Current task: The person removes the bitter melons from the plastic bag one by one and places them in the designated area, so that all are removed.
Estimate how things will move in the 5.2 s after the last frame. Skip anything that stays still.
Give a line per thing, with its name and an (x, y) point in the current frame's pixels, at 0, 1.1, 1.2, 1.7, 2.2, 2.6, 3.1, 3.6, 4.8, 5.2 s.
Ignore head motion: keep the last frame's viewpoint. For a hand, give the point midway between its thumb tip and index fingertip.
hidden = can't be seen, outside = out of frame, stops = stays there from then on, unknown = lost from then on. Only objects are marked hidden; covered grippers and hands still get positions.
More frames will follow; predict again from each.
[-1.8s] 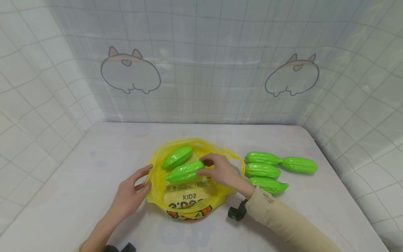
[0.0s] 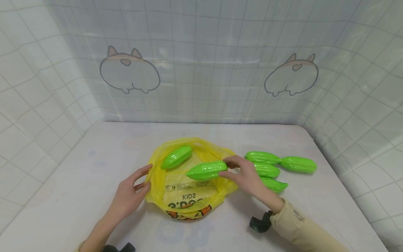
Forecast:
green bitter melon: (207, 171) (222, 170) (223, 170) (228, 169) (238, 170) (244, 170) (251, 169) (256, 170) (276, 170) (286, 170)
right hand: (215, 169) (230, 171) (232, 170) (238, 170) (248, 171) (255, 172) (261, 172) (267, 172) (288, 172) (298, 173)

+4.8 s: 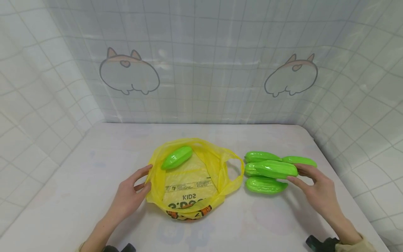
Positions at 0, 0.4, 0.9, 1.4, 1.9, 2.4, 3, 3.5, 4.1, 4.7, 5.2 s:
green bitter melon: (276, 169) (285, 169) (295, 170) (301, 171) stops
right hand: (288, 172) (298, 173) (308, 173) (314, 174) (314, 177) (313, 179) (311, 178) (314, 174) (307, 169) (286, 163) (265, 160)

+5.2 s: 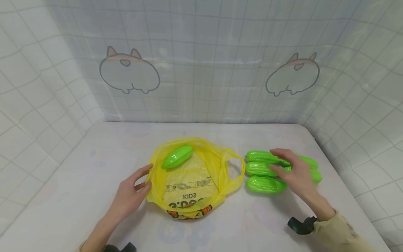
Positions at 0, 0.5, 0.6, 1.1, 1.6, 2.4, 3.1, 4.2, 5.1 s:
right hand: (266, 160) (248, 159) (243, 158) (221, 149) (200, 145) (181, 147) (178, 148) (177, 154) (179, 155)

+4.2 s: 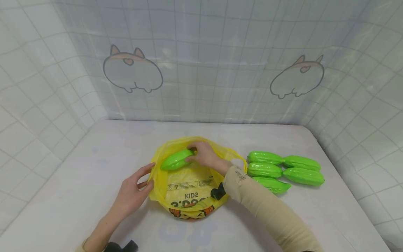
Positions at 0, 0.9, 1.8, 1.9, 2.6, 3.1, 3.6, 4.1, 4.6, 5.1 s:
green bitter melon: (178, 160) (180, 160) (187, 160) (188, 161) (200, 164) (211, 165) (221, 166) (237, 166) (250, 167) (264, 169)
right hand: (179, 154) (182, 155) (191, 156) (192, 157) (204, 162) (216, 163) (227, 165) (245, 166) (258, 167) (273, 169)

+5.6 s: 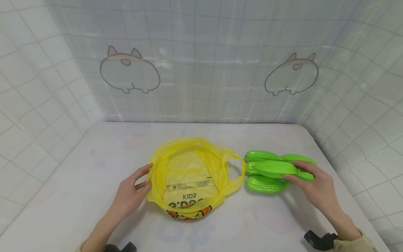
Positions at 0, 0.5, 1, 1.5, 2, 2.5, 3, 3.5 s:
green bitter melon: (276, 169) (289, 174) (301, 180) (310, 185) (311, 188) (306, 188) stops
right hand: (285, 171) (299, 176) (312, 183) (322, 188) (322, 191) (315, 191) (323, 186) (331, 185)

